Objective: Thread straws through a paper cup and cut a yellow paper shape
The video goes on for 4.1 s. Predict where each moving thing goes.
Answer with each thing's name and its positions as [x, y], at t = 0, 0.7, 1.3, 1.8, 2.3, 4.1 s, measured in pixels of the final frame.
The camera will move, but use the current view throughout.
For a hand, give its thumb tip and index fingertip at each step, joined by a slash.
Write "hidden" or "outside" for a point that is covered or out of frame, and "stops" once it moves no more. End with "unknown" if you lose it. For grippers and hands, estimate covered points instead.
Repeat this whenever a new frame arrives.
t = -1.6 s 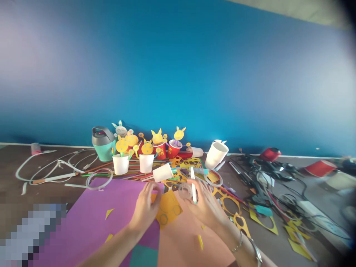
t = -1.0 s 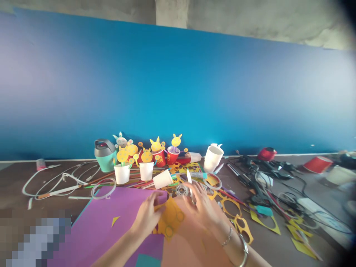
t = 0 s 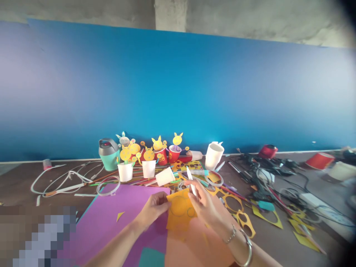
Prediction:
yellow paper piece with drawn circles: [181, 211] [179, 203] stops
white marker with teal end: [191, 182] [188, 180] [194, 195] [195, 199] hidden [192, 197]
left hand: [174, 201]/[169, 205] [168, 208]/[176, 205] [170, 211]/[176, 209] stops
right hand: [190, 192]/[186, 184] [187, 195]/[183, 185] [189, 189]/[188, 199] [186, 199]/[187, 203] unknown

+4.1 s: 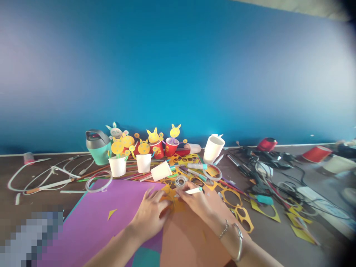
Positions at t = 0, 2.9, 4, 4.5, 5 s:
right hand: [181, 188]/[181, 193] [183, 195]/[185, 200] stops

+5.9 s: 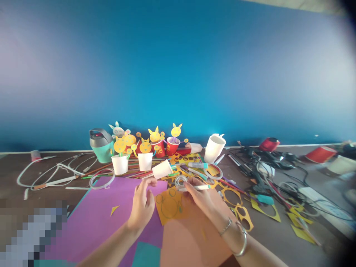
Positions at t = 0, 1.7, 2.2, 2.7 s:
yellow paper piece with drawn circles: [169, 205] [180, 203] [180, 201] [181, 199]
clear tape roll: [181, 182] hidden [184, 173] [184, 173]
left hand: [149, 192]/[156, 184] [170, 208]/[174, 203] [163, 201]/[172, 198] [166, 206]/[174, 205]

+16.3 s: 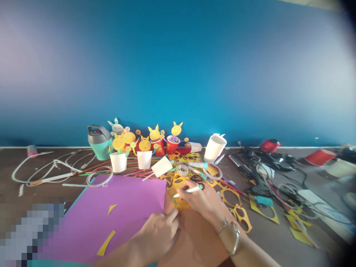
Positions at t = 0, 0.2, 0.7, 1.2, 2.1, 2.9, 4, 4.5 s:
white marker with teal end: hidden hidden [186, 191] [189, 190] [215, 176] [212, 175] [210, 177] [209, 178]
white paper cup with straws: [161, 167] [161, 167] [161, 167] [161, 167] [161, 167] [152, 163] [142, 172] [134, 177]
left hand: [176, 229]/[178, 227] [175, 229]/[177, 228] [175, 229]/[177, 227] [175, 230]/[178, 227] [161, 183]/[162, 187] [152, 170]/[151, 156] [138, 178]/[142, 164] [127, 184]/[138, 168]

